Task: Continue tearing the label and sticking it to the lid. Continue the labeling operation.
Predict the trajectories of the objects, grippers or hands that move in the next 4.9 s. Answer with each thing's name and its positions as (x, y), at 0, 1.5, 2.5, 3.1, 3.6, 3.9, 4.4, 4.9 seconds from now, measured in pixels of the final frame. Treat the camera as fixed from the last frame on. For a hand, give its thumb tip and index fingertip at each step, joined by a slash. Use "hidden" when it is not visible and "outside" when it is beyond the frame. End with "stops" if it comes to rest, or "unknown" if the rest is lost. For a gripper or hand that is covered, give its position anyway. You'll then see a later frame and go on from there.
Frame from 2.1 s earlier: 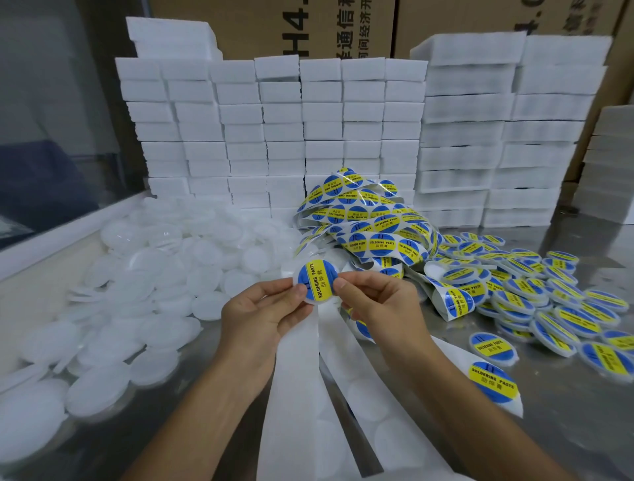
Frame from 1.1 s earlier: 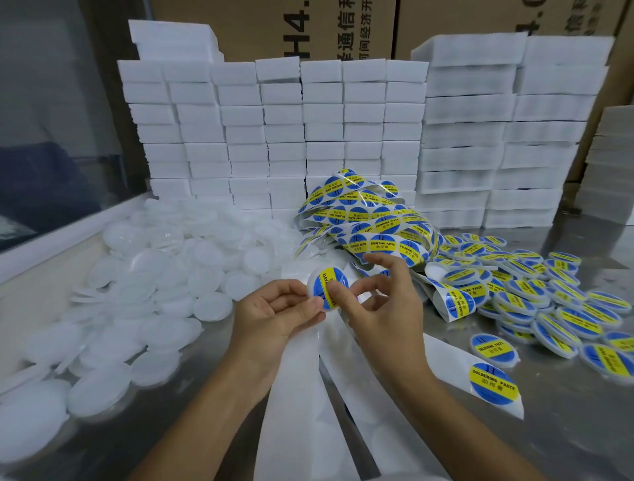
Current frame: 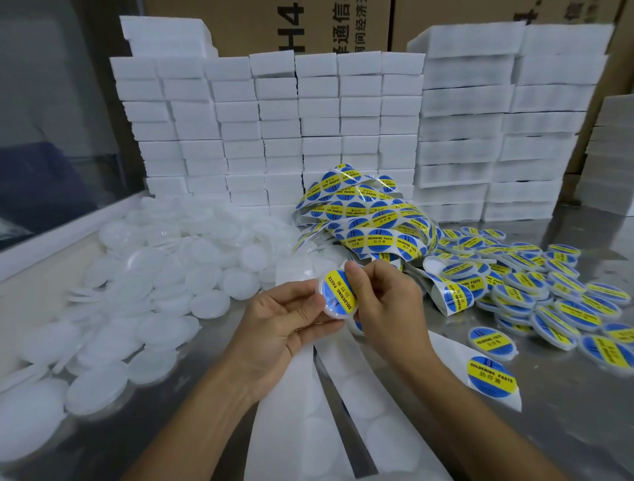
white round lid: (337, 295) (322, 295) (436, 249) (437, 258) (437, 266) stops
round blue and yellow label: (339, 294) (322, 295) (436, 248) (437, 257) (437, 265) stops
long white label backing strip: (283, 387) (283, 387) (289, 372) (307, 365) (329, 371) (324, 374) (329, 377) (312, 383)
round blue and yellow label: hidden hidden hidden hidden (344, 264) (333, 271) (318, 280) (335, 271)
left hand: (320, 302)/(331, 288) (302, 295)/(307, 279) (296, 293)/(281, 287) (310, 328)/(313, 272) (326, 346)/(348, 289) (328, 308)/(334, 289) (317, 299)/(320, 298) (317, 312)/(315, 315)
right hand: (347, 262)/(359, 295) (314, 307)/(315, 268) (444, 262)/(443, 248) (411, 261)/(407, 263) (339, 295)/(342, 257) (334, 301)/(332, 257) (332, 291)/(332, 286) (337, 295)/(336, 302)

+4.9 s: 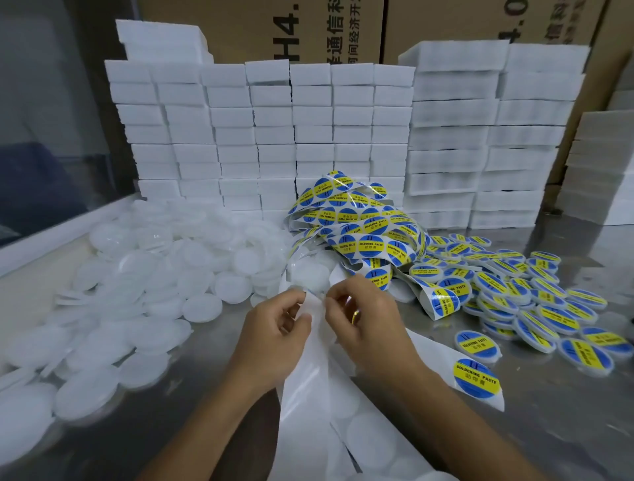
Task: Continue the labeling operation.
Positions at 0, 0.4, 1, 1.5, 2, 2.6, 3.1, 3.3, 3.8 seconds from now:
long white label backing strip: (306, 382) (300, 378) (338, 390) stops
round blue and yellow label: (328, 275) (341, 268) (313, 282) (314, 282) (333, 254) (331, 266) (321, 275) (316, 281) (312, 287)
white round lid: hidden hidden hidden (234, 315) (279, 312) (316, 286) (304, 283) (306, 283) (309, 286)
left hand: (309, 315)/(308, 319) (306, 323)/(310, 310) (229, 312)/(220, 289) (231, 324)/(237, 321) (268, 282)/(278, 288) (305, 301)/(308, 291) (288, 291)/(288, 281) (288, 291)/(288, 282) (294, 292)/(293, 283)
right hand: (329, 299)/(328, 306) (346, 285)/(346, 289) (324, 298)/(320, 291) (324, 291)/(320, 286) (314, 296)/(335, 261) (319, 297)/(337, 275) (332, 281)/(330, 284) (328, 286)/(325, 287) (323, 289)/(322, 286)

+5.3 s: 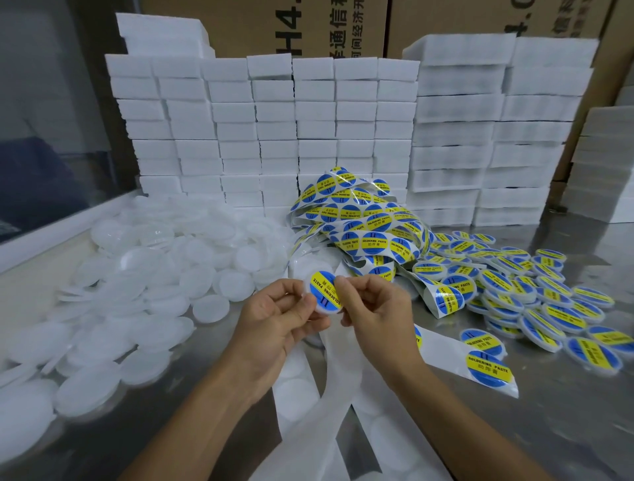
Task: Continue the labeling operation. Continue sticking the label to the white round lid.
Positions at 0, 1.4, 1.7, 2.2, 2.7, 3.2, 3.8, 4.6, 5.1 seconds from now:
long white label backing strip: (341, 387) (341, 387) (341, 387) (329, 384) (292, 379) (300, 377) (307, 374) (308, 381) (313, 381)
round blue and yellow label: (326, 292) (317, 301) (322, 301) (331, 283) (371, 277) hidden hidden hidden hidden
white round lid: (325, 293) (317, 301) (322, 301) (331, 283) (370, 279) hidden hidden hidden hidden
left hand: (314, 299)/(312, 295) (299, 285)/(306, 287) (289, 279)/(301, 302) (309, 299)/(306, 292) (309, 312)/(298, 308) (309, 330)/(310, 299) (308, 340)/(324, 282) (325, 329)/(339, 296) (321, 330)/(330, 292)
right hand: (335, 279)/(334, 289) (326, 290)/(328, 286) (329, 288)/(327, 280) (344, 277)/(341, 275) (375, 267)/(375, 262) (457, 280)/(472, 260) (362, 270)/(360, 267) (325, 316)/(324, 268) (326, 298)/(324, 292)

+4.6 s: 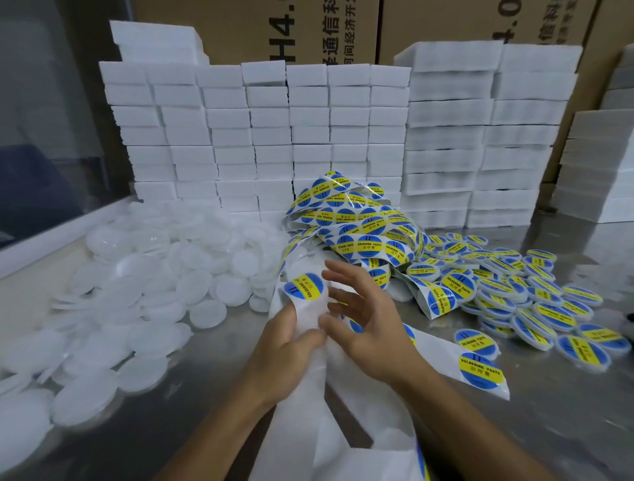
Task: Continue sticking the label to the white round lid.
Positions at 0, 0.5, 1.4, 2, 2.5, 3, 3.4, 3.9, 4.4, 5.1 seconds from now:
long white label backing strip: (307, 382) (310, 384) (308, 397) (270, 401) (242, 439) stops
round blue and yellow label: (304, 287) (312, 289) (298, 287) (297, 279) (303, 279) (334, 280) (317, 279) (337, 269) (337, 279) (316, 296)
white round lid: (207, 314) (207, 314) (207, 314) (207, 314) (207, 311) (233, 306) (257, 302) (289, 297) (296, 300) (313, 297)
left hand: (323, 331)/(336, 299) (318, 332)/(327, 295) (321, 342)/(342, 305) (279, 312)/(274, 322) (254, 317)/(238, 325) (257, 318)/(238, 304) (255, 326)/(260, 307) (282, 304)/(275, 280) (285, 305)/(294, 292) (299, 302)/(299, 293)
right hand: (322, 319)/(321, 272) (323, 302)/(321, 295) (325, 308)/(314, 291) (321, 295)/(310, 284) (338, 287)/(318, 283) (342, 285)/(344, 270) (327, 290)/(327, 283) (341, 280)/(339, 274) (347, 280)/(345, 278) (332, 294)/(332, 291)

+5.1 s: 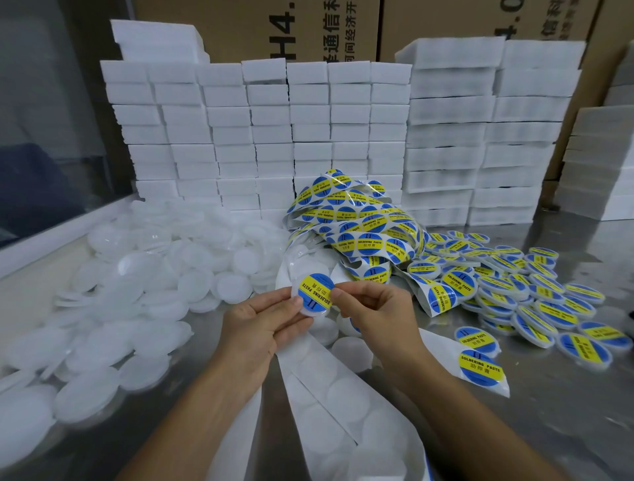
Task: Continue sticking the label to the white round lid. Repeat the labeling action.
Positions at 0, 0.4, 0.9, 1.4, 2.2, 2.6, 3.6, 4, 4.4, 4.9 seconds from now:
round blue and yellow label: (316, 294) (316, 296) (324, 300) (321, 289) (330, 311) (331, 314) (326, 314) (405, 248) hidden hidden
white round lid: (312, 295) (314, 297) (322, 300) (321, 289) (330, 313) (330, 316) (325, 315) (405, 250) hidden hidden
left hand: (299, 300)/(299, 291) (302, 301)/(302, 292) (309, 309)/(305, 295) (313, 305)/(305, 298) (315, 304)/(321, 310) (318, 308)/(316, 313) (307, 305)/(311, 297) (286, 323)/(283, 297) (248, 331)/(250, 305) (257, 301)/(255, 311)
right hand: (331, 291)/(332, 289) (331, 294)/(331, 289) (335, 289)/(337, 300) (315, 300)/(324, 277) (340, 287)/(342, 301) (336, 285)/(346, 304) (325, 302)/(325, 291) (421, 254)/(417, 239) (442, 253)/(462, 243) (372, 263)/(364, 258)

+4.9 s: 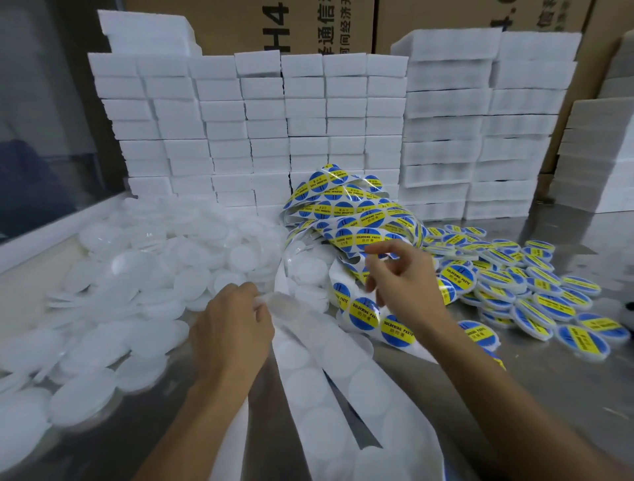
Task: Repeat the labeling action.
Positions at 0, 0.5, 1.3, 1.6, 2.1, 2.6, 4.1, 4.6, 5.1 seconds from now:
long white label backing strip: (236, 426) (254, 418) (315, 378) (313, 378) (304, 381) (320, 399) (330, 400) stops
round blue and yellow label: hidden hidden (314, 289) (320, 296) (354, 274) (313, 280) (334, 281) (333, 282) (343, 270)
left hand: (255, 299)/(253, 309) (303, 291)/(293, 306) (305, 310)/(324, 299) (307, 316)/(307, 318) (307, 324)/(327, 313) (334, 328)/(327, 322) (194, 302)/(181, 289) (198, 286)/(186, 263) (269, 287)/(263, 276)
right hand: (372, 259)/(364, 253) (326, 284)/(320, 284) (324, 300)/(329, 274) (335, 296)/(333, 291) (372, 276)/(373, 291) (330, 293)/(328, 292) (341, 286)/(344, 284) (338, 288)/(345, 289) (352, 276)/(351, 277)

